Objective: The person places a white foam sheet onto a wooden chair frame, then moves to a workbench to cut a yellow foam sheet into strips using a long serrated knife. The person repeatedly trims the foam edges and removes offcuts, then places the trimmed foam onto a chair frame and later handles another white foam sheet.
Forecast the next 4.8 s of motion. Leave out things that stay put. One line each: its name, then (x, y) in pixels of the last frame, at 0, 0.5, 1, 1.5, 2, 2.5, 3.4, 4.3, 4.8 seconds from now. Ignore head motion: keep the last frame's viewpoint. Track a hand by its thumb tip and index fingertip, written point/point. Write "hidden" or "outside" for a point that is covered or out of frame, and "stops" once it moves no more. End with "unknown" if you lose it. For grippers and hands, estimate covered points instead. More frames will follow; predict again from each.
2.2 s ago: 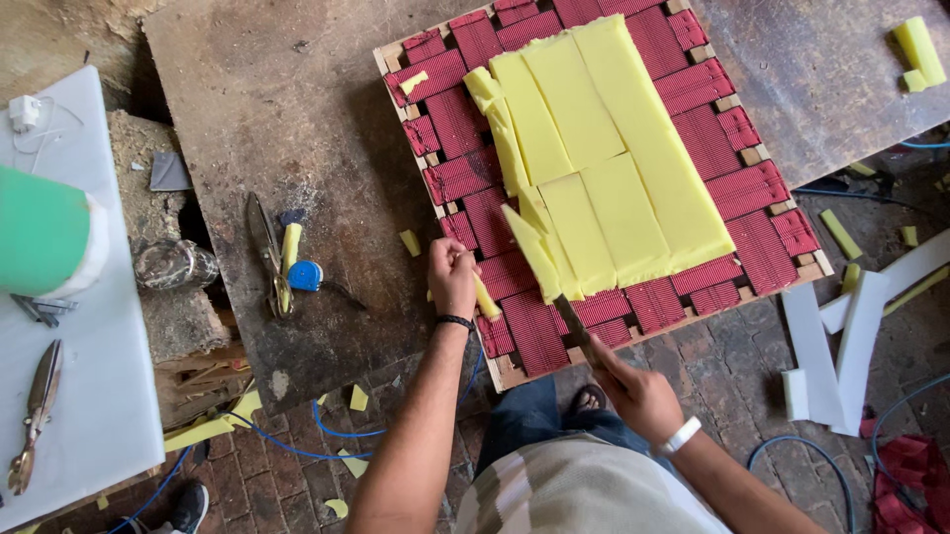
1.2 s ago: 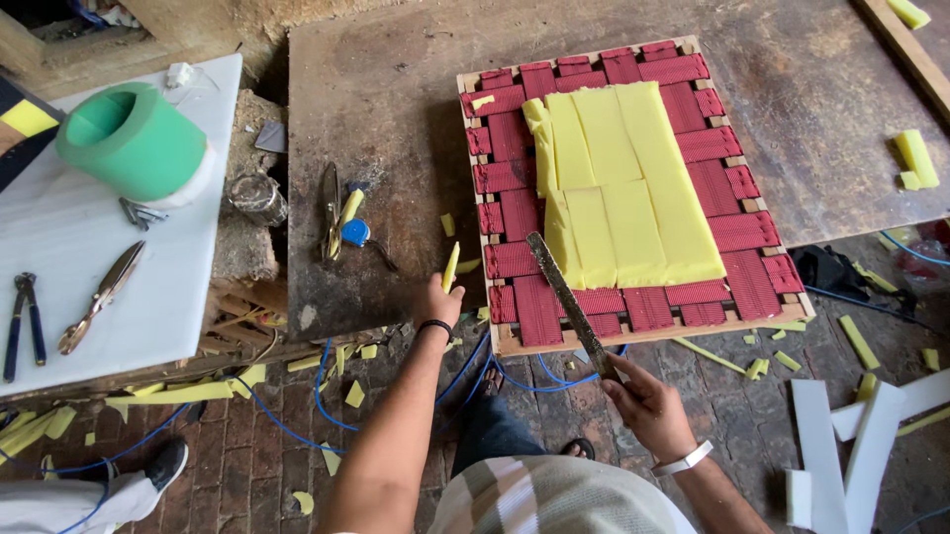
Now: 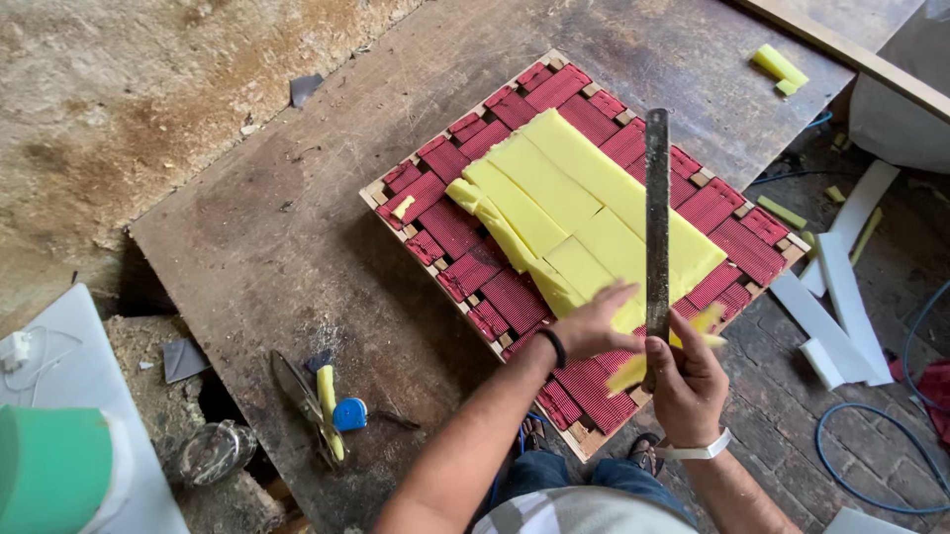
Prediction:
long serrated knife blade: (656, 245) (629, 259) (606, 249) (614, 257) (664, 258) (812, 225) (678, 194) (705, 290) (686, 133)
red-webbed wooden seat frame with yellow foam pad: (583, 234) (583, 234) (583, 234) (583, 234) (583, 234) (583, 234) (585, 230) (595, 194) (601, 188)
tapered yellow foam offcut: (629, 372) hidden hidden hidden (601, 415) stops
short yellow foam strip: (704, 320) hidden hidden hidden (612, 421) stops
left hand: (641, 345)/(632, 284) (473, 196)/(466, 181) (480, 199)/(471, 187) (521, 235)/(495, 205) (542, 255)/(515, 221) (724, 290)/(702, 240) (697, 343)/(704, 286) (624, 331)/(614, 303) (738, 314)/(672, 259)
right hand: (654, 348)/(668, 315) (644, 352)/(652, 325) (628, 334)/(633, 309) (632, 342)/(637, 318) (670, 346)/(677, 320) (816, 297)/(808, 295) (734, 242)/(736, 234) (734, 358)/(737, 354) (718, 193)/(716, 192)

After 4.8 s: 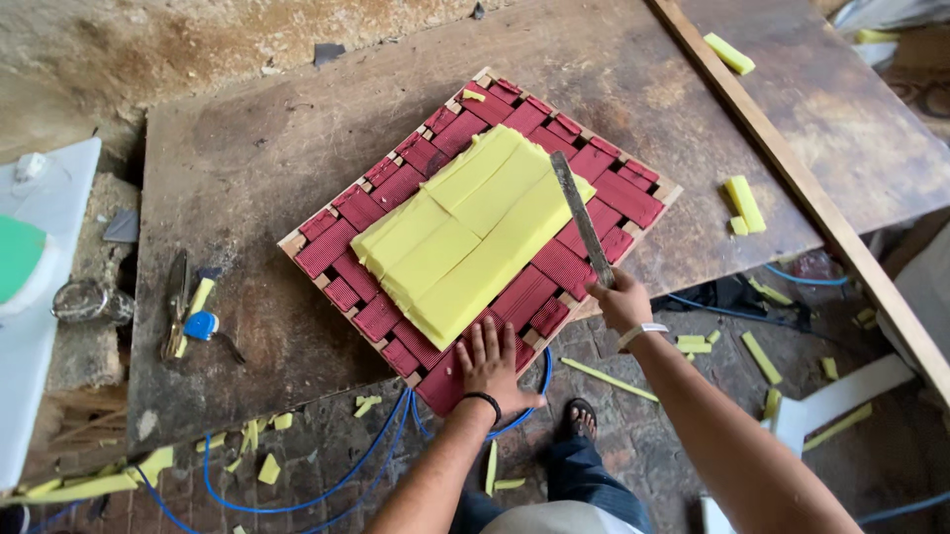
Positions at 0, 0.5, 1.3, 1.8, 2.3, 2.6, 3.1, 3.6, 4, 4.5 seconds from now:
long serrated knife blade: (582, 220) (568, 172) (596, 297) (633, 275) (563, 185) (709, 201) (714, 212) (675, 184) (709, 236) (671, 195)
red-webbed wooden seat frame with yellow foam pad: (472, 234) (477, 239) (480, 241) (447, 233) (441, 222) (432, 224) stops
yellow foam block offcut: (745, 203) (745, 203) (745, 203) (745, 203) (745, 203) (745, 203) (745, 203) (745, 203) (749, 173) (846, 279)
small yellow foam cube: (738, 225) (738, 225) (738, 225) (738, 225) (738, 225) (738, 225) (738, 225) (738, 225) (732, 208) (777, 342)
left hand: (536, 395)/(505, 321) (530, 388)/(511, 327) (405, 299)/(401, 281) (484, 298)/(447, 266) (526, 310)/(484, 267) (529, 302)/(480, 265) stops
right hand: (588, 284)/(595, 285) (597, 212)/(629, 188) (583, 367)/(588, 378) (650, 344)/(640, 357) (611, 216)/(618, 211) (688, 242)/(688, 251) (690, 232)/(682, 244) (682, 223)/(664, 233) (696, 253)/(692, 256) (683, 259)/(671, 267)

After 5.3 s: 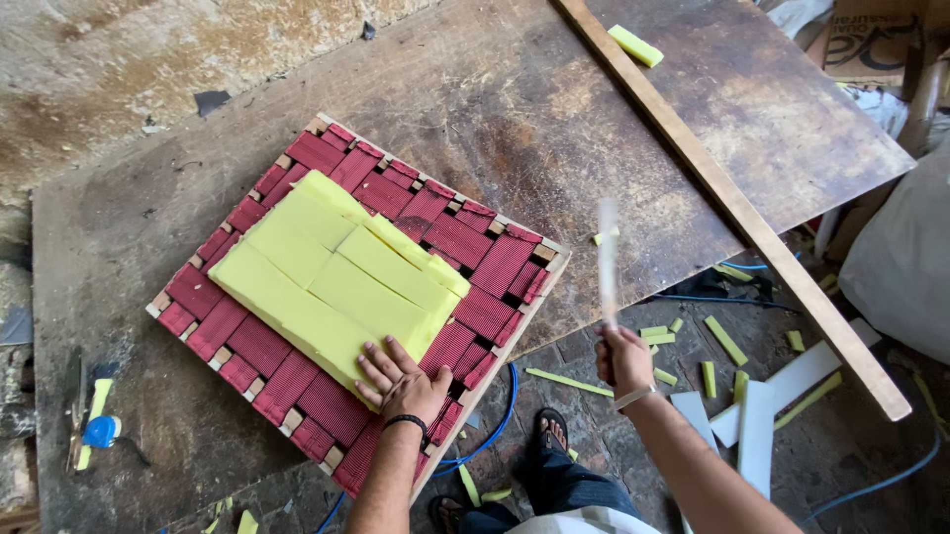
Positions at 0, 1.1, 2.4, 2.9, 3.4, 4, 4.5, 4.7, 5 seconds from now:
long serrated knife blade: (607, 264) (719, 300) (450, 291) (305, 382) (25, 516) outside outside stops
left hand: (447, 368)/(385, 336) (447, 369)/(384, 336) (375, 488)/(379, 415) (300, 521)/(310, 491) outside outside outside outside (127, 470)/(130, 455)
right hand: (611, 332)/(604, 336) (676, 325)/(669, 327) (488, 333)/(510, 324) (318, 459)/(317, 449) outside (73, 521)/(86, 517) (124, 503)/(133, 499) (171, 511)/(180, 505) (290, 490)/(299, 485)

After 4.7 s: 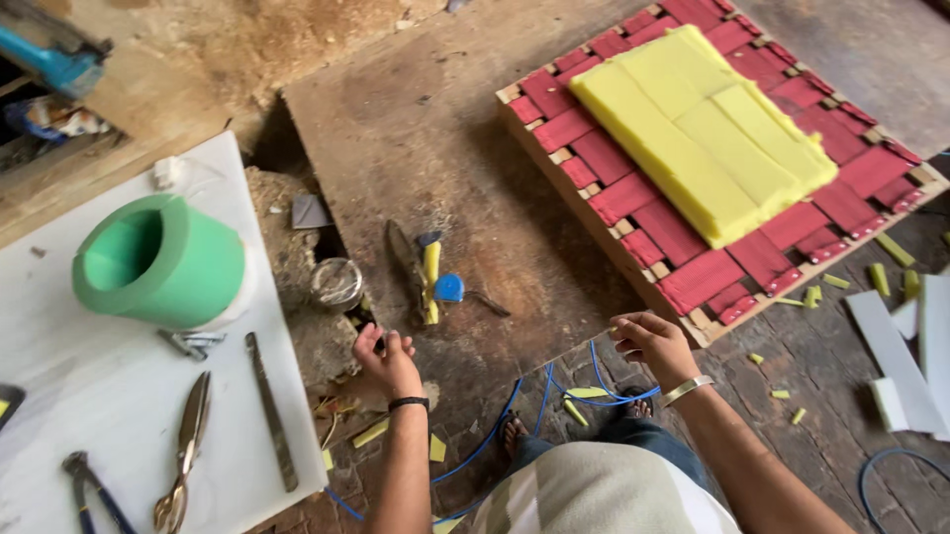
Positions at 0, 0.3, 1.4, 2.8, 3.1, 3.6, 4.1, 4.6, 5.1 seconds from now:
red-webbed wooden seat frame with yellow foam pad: (705, 141) (705, 141) (750, 129) outside outside outside outside outside outside
left hand: (393, 333)/(375, 327) (554, 297)/(546, 286) (690, 306)/(673, 314) outside outside outside outside outside outside
right hand: (625, 323)/(617, 324) (756, 292)/(746, 294) (849, 290)/(842, 213) outside outside outside outside outside outside

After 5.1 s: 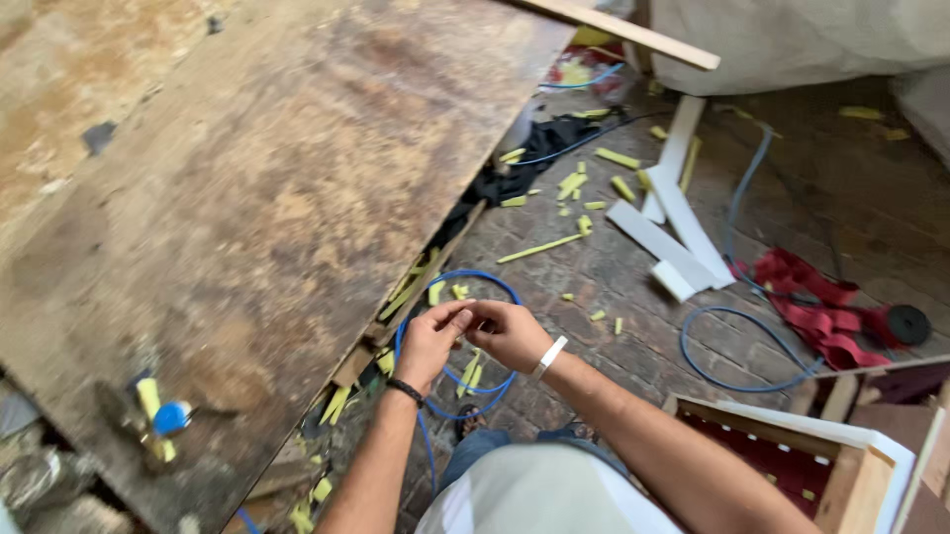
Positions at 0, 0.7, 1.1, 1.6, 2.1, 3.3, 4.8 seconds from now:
long wooden plank: (623, 30) (623, 30) (623, 30) (623, 30) (623, 30) outside hidden
left hand: (467, 314)/(472, 303) (289, 378)/(288, 367) (322, 335)/(323, 321) (398, 339)/(394, 343) (539, 326)/(531, 329) (605, 128)/(601, 132) (640, 324)/(643, 327)
right hand: (472, 335)/(465, 320) (305, 404)/(279, 381) (339, 341)/(318, 334) (415, 294)/(400, 303) (522, 204)/(509, 210) (637, 25)/(650, 30) (558, 278)/(546, 287)

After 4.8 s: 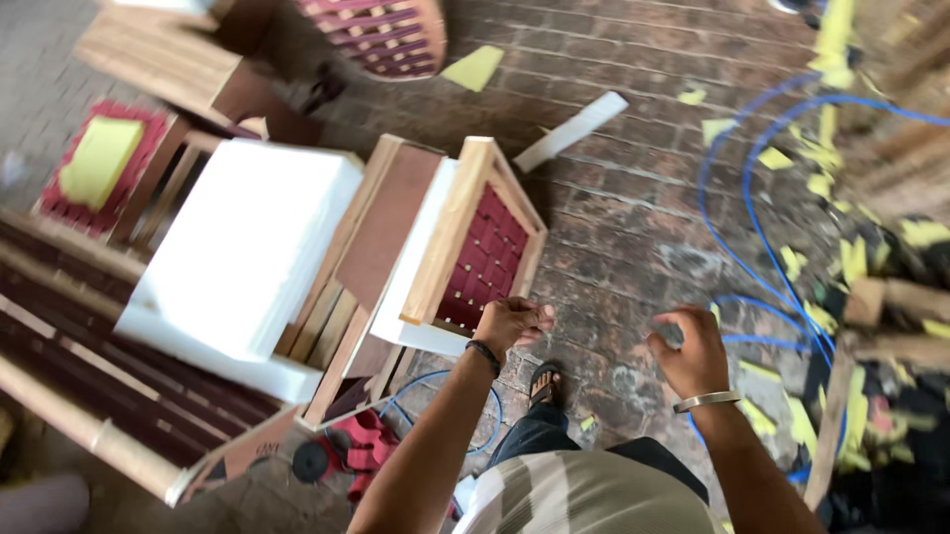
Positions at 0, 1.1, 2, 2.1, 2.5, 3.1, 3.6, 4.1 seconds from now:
red-webbed wooden seat frame with yellow foam pad: (478, 245) (478, 245) (468, 294) stops
thick white foam sheet: (249, 245) (249, 245) (243, 290) (245, 288) (201, 288) (256, 165) (591, 188) outside
left hand: (549, 310)/(543, 314) (533, 317)/(522, 330) (323, 405)/(329, 418) (313, 400)/(317, 422) (273, 371)/(296, 375) (325, 284)/(344, 277) (571, 302)/(578, 294) (776, 409)/(757, 401)
right hand: (652, 336)/(663, 320) (627, 295)/(626, 285) (436, 360)/(436, 352) (432, 364)/(433, 355) (451, 358)/(452, 350) (501, 238)/(487, 230) (731, 273)/(719, 264) outside

